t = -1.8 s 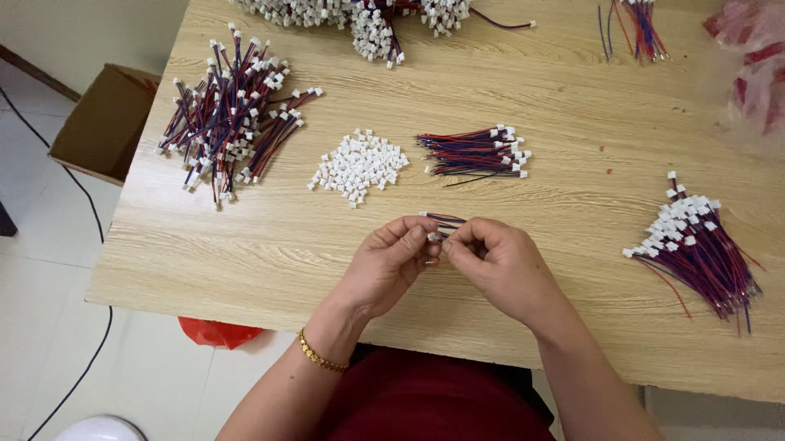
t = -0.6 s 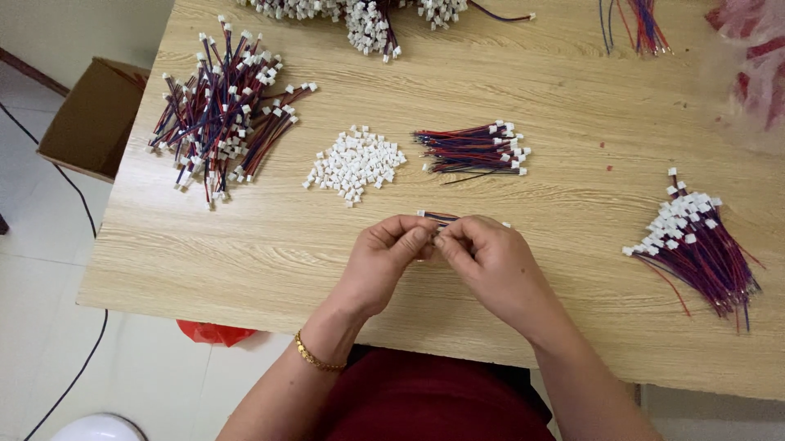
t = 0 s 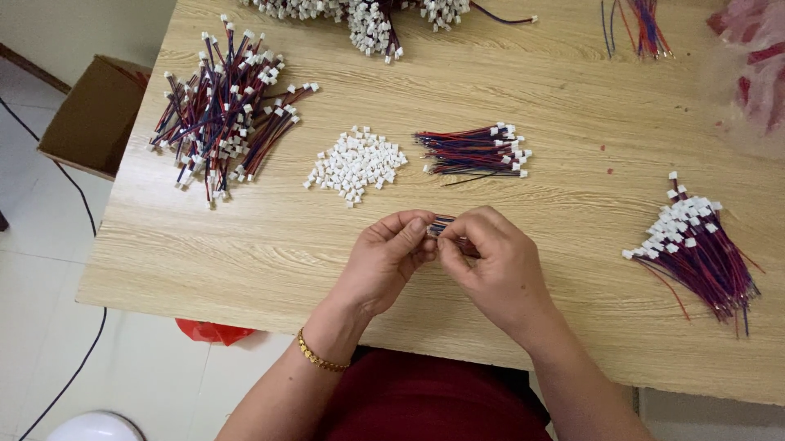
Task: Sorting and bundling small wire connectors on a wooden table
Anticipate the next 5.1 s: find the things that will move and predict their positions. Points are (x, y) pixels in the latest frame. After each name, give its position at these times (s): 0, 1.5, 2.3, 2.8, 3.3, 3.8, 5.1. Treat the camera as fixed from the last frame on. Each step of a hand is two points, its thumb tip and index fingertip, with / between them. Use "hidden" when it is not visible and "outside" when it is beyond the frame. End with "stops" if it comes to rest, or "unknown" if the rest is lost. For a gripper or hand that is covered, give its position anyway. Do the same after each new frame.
red and blue wire with white plug: hidden (479, 175) (490, 233) (473, 226) (452, 220) (450, 220) (474, 216)
left hand: (420, 222)/(431, 219) (432, 187)/(432, 172) (489, 239)/(503, 229) (444, 230)/(447, 232) (432, 219)/(442, 215) (440, 218)/(442, 221) (424, 174)/(422, 170)
right hand: (440, 241)/(445, 241) (511, 185)/(521, 167) (507, 235)/(512, 209) (515, 220)/(515, 210) (466, 230)/(466, 232) (465, 223)/(459, 226) (473, 224)/(471, 226)

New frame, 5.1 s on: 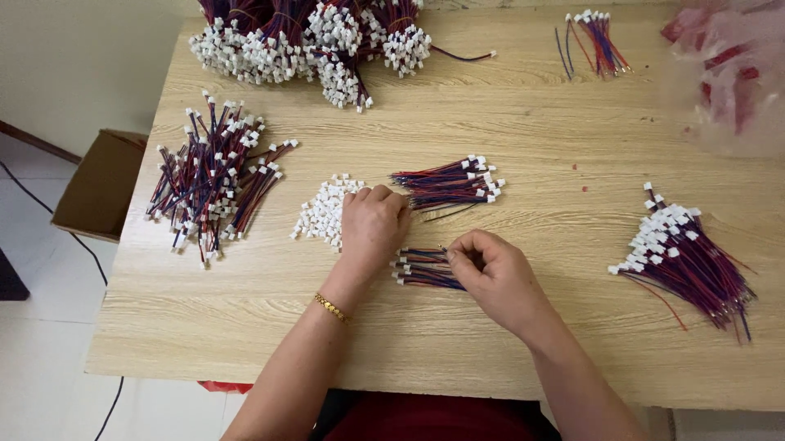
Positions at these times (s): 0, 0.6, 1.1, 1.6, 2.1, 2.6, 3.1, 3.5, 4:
red and blue wire with white plug: (451, 251) (447, 260) (461, 262) (453, 276) (447, 289) (444, 294) (438, 305) stops
small white connector housing: hidden hidden hidden (433, 273) (431, 287) hidden hidden hidden (424, 305)
left hand: (407, 211)/(404, 207) (412, 213)/(411, 206) (395, 216)/(402, 208) (426, 271)/(440, 264) (425, 279)/(434, 279) (423, 287)/(431, 290) (420, 299)/(429, 295) (412, 296)/(423, 285) (414, 302)/(425, 293)
right hand: (451, 259)/(450, 261) (445, 265)/(444, 266) (455, 268)/(459, 270) (447, 281)/(449, 288) (442, 293)/(448, 296) (442, 303)/(445, 306) (434, 319)/(434, 322) (447, 312)/(447, 311) (438, 315)/(439, 316)

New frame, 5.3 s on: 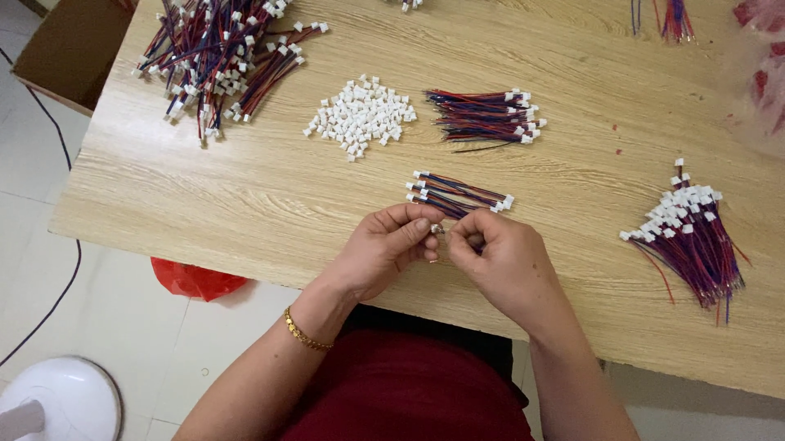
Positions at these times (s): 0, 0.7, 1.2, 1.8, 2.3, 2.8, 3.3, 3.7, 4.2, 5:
red and blue wire with white plug: (454, 234) (452, 232) (457, 237) (453, 220) (455, 216) (457, 209) (459, 202) (460, 197) (461, 198) (468, 194)
small white connector housing: (435, 228) (433, 226) (443, 234) (442, 218) (443, 213) (444, 207) (445, 201) (444, 195) (447, 196) hidden
left hand: (428, 221)/(439, 217) (426, 219)/(439, 215) (433, 227)/(444, 222) (433, 213)/(443, 208) (441, 210)/(449, 206) (445, 208)/(453, 203) (440, 196)/(449, 194) (437, 190)/(446, 186) (439, 191)/(447, 188) (427, 186)/(429, 178)
right hand: (450, 239)/(454, 241) (450, 239)/(453, 243) (457, 242)/(462, 243) (453, 225)/(454, 228) (460, 225)/(458, 227) (460, 214)/(456, 219) (465, 200)/(459, 194) (453, 210)/(455, 201) (464, 199)/(467, 200) (528, 144)/(536, 135)

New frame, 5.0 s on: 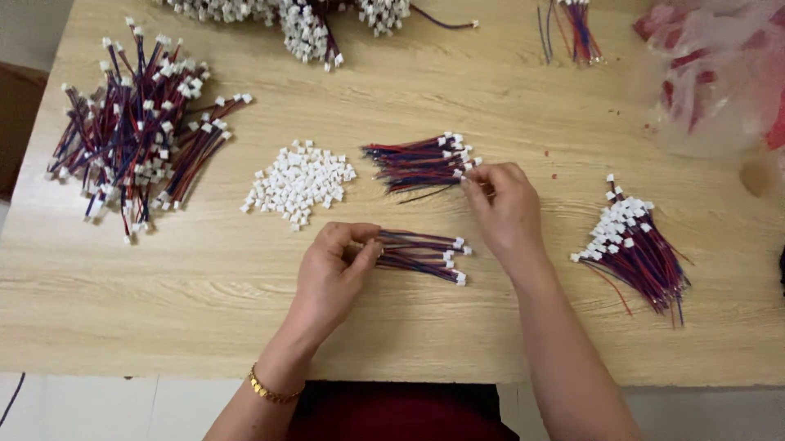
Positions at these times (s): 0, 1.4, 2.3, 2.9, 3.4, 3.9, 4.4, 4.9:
red and blue wire with white plug: (432, 185) (410, 213) (402, 224) (394, 230) (391, 231) (389, 237) (378, 251) (404, 247)
left hand: (375, 244)/(376, 234) (399, 220)/(401, 215) (395, 217)/(397, 217) (387, 232)/(389, 228) (383, 228)/(388, 223) (377, 224)/(384, 229) (370, 254)/(372, 255) (347, 209)/(340, 208)
right hand: (465, 185)/(471, 176) (421, 214)/(419, 202) (405, 230)/(403, 235) (398, 231)/(394, 229) (399, 236)/(397, 239) (391, 245)/(392, 243) (386, 263)/(382, 263) (401, 250)/(400, 248)

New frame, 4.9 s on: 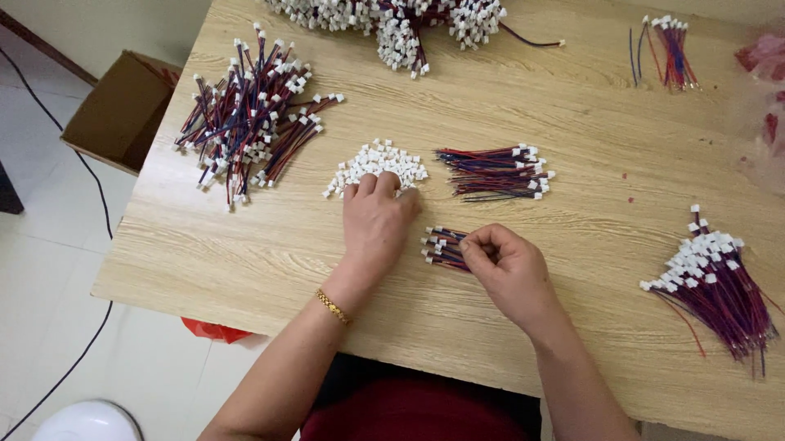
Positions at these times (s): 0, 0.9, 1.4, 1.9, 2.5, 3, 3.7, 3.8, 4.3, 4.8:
left hand: (416, 203)/(410, 202) (453, 205)/(454, 198) (437, 216)/(448, 200) (446, 236)/(453, 226) (447, 241)/(455, 232) (450, 246)/(456, 236) (455, 238)/(457, 228) stops
right hand: (465, 247)/(464, 245) (479, 246)/(477, 246) (479, 248)/(477, 250) (475, 250)/(473, 256) (468, 254)/(468, 260) (471, 256)/(475, 262) (474, 242)/(473, 249) (471, 240)/(473, 244) (471, 237)/(466, 239) (471, 236)/(466, 238)

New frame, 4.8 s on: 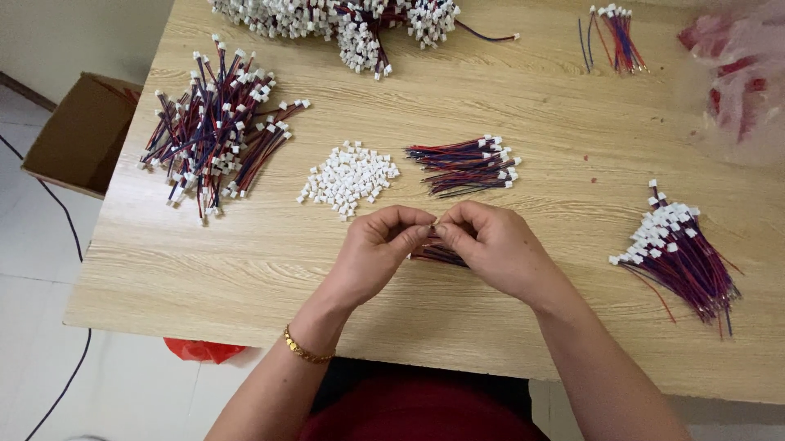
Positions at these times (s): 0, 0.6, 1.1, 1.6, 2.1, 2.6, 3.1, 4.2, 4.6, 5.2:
red and blue wire with white plug: (435, 227) (433, 222) (440, 216) (445, 220) (456, 226) (456, 226) hidden hidden hidden hidden
red and blue wire with white plug: hidden hidden hidden hidden (472, 180) (469, 164) (462, 218) (453, 214) (445, 219) (445, 218)
left hand: (427, 228)/(431, 219) (412, 218)/(419, 210) (417, 217)/(424, 206) (429, 223)/(432, 212) (413, 235)/(414, 215) (404, 213)/(406, 185) (464, 224)/(471, 212) (413, 206)/(424, 204) (432, 215)/(433, 212) (434, 213)/(436, 213)
right hand: (444, 228)/(440, 230) (432, 227)/(427, 221) (442, 221)/(450, 222) (443, 219)/(449, 224) (515, 185)/(520, 173) (498, 171)/(505, 163) (480, 215)/(477, 200) (464, 220)/(457, 220) (456, 226)/(449, 226) (452, 223)/(450, 227)

